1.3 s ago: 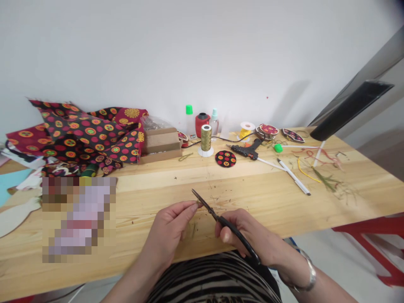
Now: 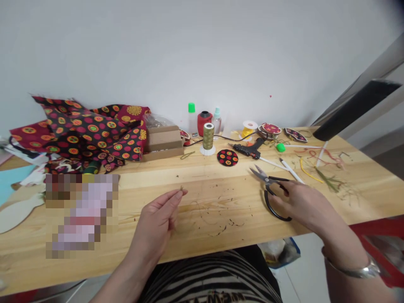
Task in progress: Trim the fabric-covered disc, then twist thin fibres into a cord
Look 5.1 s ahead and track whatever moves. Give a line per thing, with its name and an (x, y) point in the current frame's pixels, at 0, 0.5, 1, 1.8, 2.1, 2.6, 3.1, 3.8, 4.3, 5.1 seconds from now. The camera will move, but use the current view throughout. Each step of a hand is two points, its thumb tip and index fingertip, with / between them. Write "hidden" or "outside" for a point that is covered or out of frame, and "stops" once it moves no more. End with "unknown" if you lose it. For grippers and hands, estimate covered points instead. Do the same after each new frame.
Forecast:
bundle of thin gold fibres: (178, 209) (184, 217) (189, 218) (198, 215) stops
left hand: (181, 193)/(183, 191) (187, 196)/(190, 195) (193, 200)/(195, 199) (203, 204)/(206, 203) (202, 204)/(206, 205) (202, 203)/(202, 213) (205, 204)/(208, 205) (201, 203)/(204, 205) (202, 203)/(205, 205) (204, 205)/(206, 211)
right hand: (273, 193)/(279, 194) (226, 220)/(225, 224) (219, 220)/(220, 227) (213, 196)/(212, 204) (212, 197)/(211, 205) (214, 191)/(210, 197) (205, 199)/(202, 203) (209, 194)/(210, 201) (202, 201)/(202, 205) (205, 198)/(206, 204)

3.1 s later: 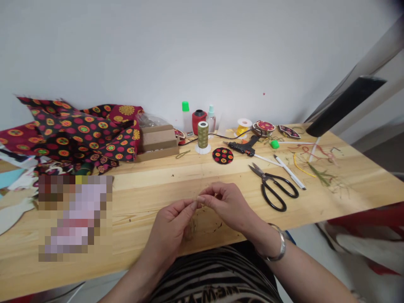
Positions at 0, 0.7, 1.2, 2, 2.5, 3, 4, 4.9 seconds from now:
left hand: (200, 202)/(204, 203) (196, 202)/(200, 203) (197, 201)/(200, 203) (199, 203)/(201, 209) (198, 204)/(192, 221) (198, 205)/(196, 221) (198, 203)/(200, 211) (198, 202)/(198, 216)
right hand: (200, 198)/(197, 201) (204, 192)/(205, 198) (198, 199)/(197, 203) (201, 196)/(201, 202) (203, 192)/(197, 199) (199, 205)/(195, 201) (198, 201)/(200, 204) (200, 199)/(197, 196)

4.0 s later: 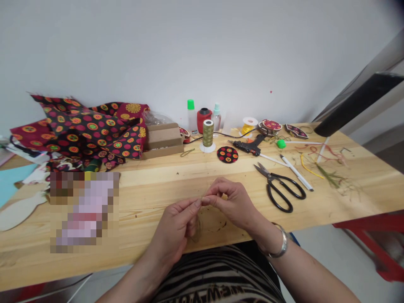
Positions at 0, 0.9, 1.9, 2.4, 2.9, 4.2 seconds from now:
bundle of thin gold fibres: (198, 215) (199, 214) (201, 209) (203, 207) (204, 202) (193, 195)
left hand: (203, 201)/(205, 209) (203, 201)/(203, 214) (200, 199)/(209, 205) (203, 200)/(210, 205) (204, 200)/(206, 208) (194, 182)/(195, 181)
right hand: (203, 199)/(205, 202) (205, 197)/(202, 194) (208, 195)/(211, 201) (209, 191)/(214, 199) (206, 188)/(209, 195) (202, 187)/(189, 154)

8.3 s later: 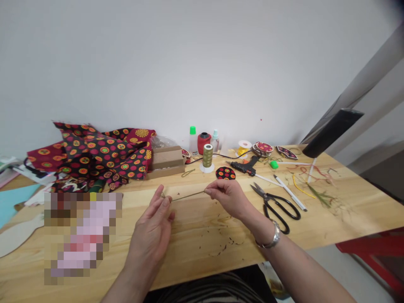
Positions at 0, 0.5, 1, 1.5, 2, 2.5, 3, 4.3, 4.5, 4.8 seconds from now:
black-handled scissors: (274, 204) (274, 204) (274, 204) (274, 204) (274, 204) (274, 204) (274, 204) (240, 250) (237, 247) (234, 245)
bundle of thin gold fibres: (188, 195) (205, 198) (200, 210) (198, 218) (184, 236) (184, 238) (186, 240) (193, 242) (193, 243) (198, 242)
left hand: (171, 198)/(167, 192) (157, 200)/(150, 187) (202, 207)/(209, 201) (203, 212)/(204, 219) (192, 207)/(194, 207) (190, 202)/(193, 204) (192, 206)/(196, 207) (196, 217)/(199, 220) (198, 219)/(201, 222) (204, 223)/(206, 231)
right hand: (207, 191)/(206, 195) (210, 193)/(208, 199) (204, 207)/(204, 219) (203, 205)/(204, 209) (195, 175)/(194, 180) (203, 119)/(202, 123) (233, 151)/(221, 148) (238, 281)/(247, 272) (231, 277)/(247, 271) (225, 265)/(236, 266)

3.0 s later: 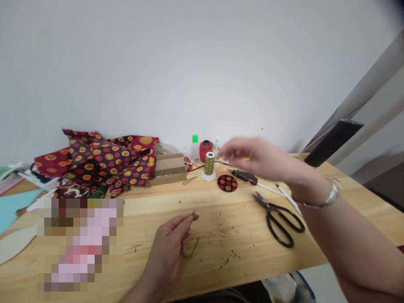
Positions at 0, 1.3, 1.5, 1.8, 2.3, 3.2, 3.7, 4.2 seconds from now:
black-handled scissors: (278, 215) (244, 264) (240, 260) (237, 258) (238, 256) (242, 292) (282, 221) (282, 220)
bundle of thin gold fibres: (187, 252) (194, 255) (195, 255) (199, 255) (200, 254) (195, 251) stops
left hand: (194, 216)/(197, 217) (198, 228)/(200, 231) (200, 230)/(202, 233) (206, 234)/(208, 243) (207, 235)/(207, 244) (192, 222)/(192, 223) stops
right hand: (236, 161)/(224, 158) (242, 300)/(251, 290) (234, 295)/(250, 289) (227, 281)/(240, 283) (229, 271)/(234, 285) outside (283, 223)/(289, 225) (215, 252)/(213, 255)

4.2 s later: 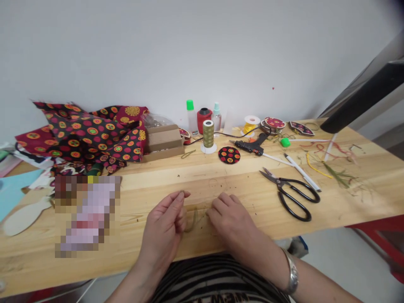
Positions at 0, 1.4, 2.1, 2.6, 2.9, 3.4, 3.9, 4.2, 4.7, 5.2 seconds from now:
bundle of thin gold fibres: (189, 221) (202, 212) (201, 212) (202, 213) (203, 211) (208, 209) (211, 211) (211, 208) (211, 207) (212, 205)
left hand: (185, 196)/(187, 195) (201, 199)/(204, 198) (202, 199)/(205, 199) (203, 200)/(206, 200) (202, 199)/(205, 199) (211, 207)/(216, 208) (214, 211)/(220, 211) (212, 207)/(220, 209) (211, 205)/(218, 213) (211, 206)/(216, 212)
right hand: (214, 220)/(212, 223) (205, 204)/(203, 211) (204, 208)/(202, 213) (202, 208)/(202, 214) (209, 201)/(207, 202) (209, 207)/(205, 203) (209, 206)/(214, 210) (211, 201)/(215, 209) (210, 198)/(217, 208) (212, 195)/(217, 204)

